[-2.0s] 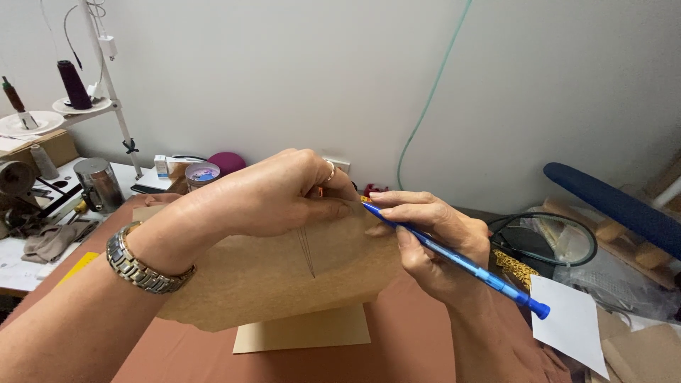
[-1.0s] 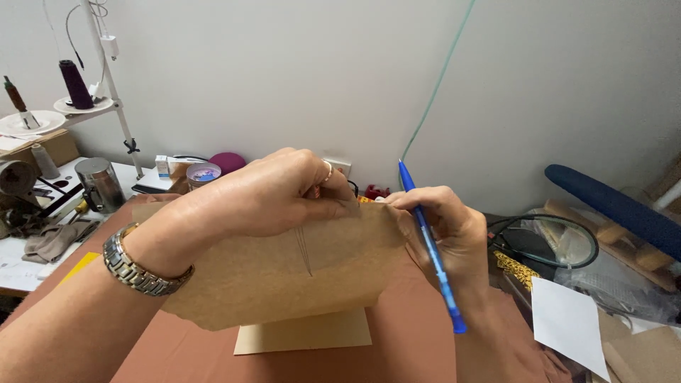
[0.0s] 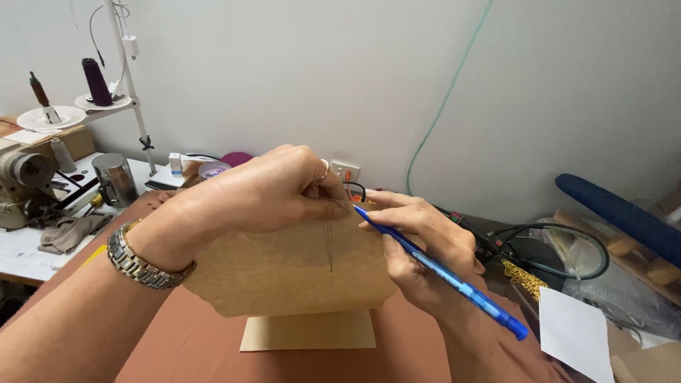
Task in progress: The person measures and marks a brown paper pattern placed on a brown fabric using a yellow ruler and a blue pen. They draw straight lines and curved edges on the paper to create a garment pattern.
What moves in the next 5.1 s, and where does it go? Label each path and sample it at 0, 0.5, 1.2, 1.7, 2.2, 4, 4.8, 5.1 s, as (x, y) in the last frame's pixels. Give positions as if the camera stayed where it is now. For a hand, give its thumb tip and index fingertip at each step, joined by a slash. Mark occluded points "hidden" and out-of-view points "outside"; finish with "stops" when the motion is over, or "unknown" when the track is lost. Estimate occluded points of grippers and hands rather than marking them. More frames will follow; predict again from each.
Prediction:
brown paper pattern: (303, 274) (302, 278) (303, 276) (304, 262) (315, 216) (380, 161) (406, 122) (380, 118)
blue pen: (438, 269) (435, 265) (437, 265) (500, 229) (487, 172) hidden hidden hidden
left hand: (339, 210)/(341, 226) (348, 212)/(346, 225) (344, 212)/(346, 225) (328, 176)/(334, 183) (319, 85)/(265, 85) (266, 205)/(276, 186) (288, 200)/(328, 143) (295, 159)/(331, 91)
right hand: (394, 223)/(374, 219) (375, 214)/(365, 223) (378, 217)/(367, 223) (470, 188)/(464, 161) (421, 128)/(429, 131) outside unknown

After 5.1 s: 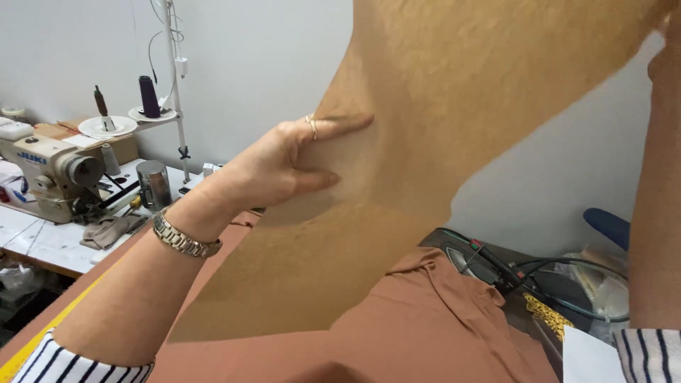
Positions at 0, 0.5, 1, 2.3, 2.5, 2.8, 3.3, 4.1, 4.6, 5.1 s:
brown paper pattern: (415, 149) (374, 154) (374, 179) (379, 175) (373, 191) (377, 196) (372, 198) (368, 194) (363, 192) (357, 196)
blue pen: hidden (494, 275) (455, 258) (514, 249) (502, 260) (483, 276) (481, 274) (506, 262) (512, 265) (565, 252)
left hand: (332, 181)/(370, 122) (325, 169)/(376, 69) (333, 182)/(379, 66) (333, 176)/(357, 54) (337, 164)/(353, 67) (336, 159)/(352, 63) (332, 161)/(345, 62) (319, 158)/(320, 51) (298, 155)/(293, 40) (283, 161)/(281, 72)

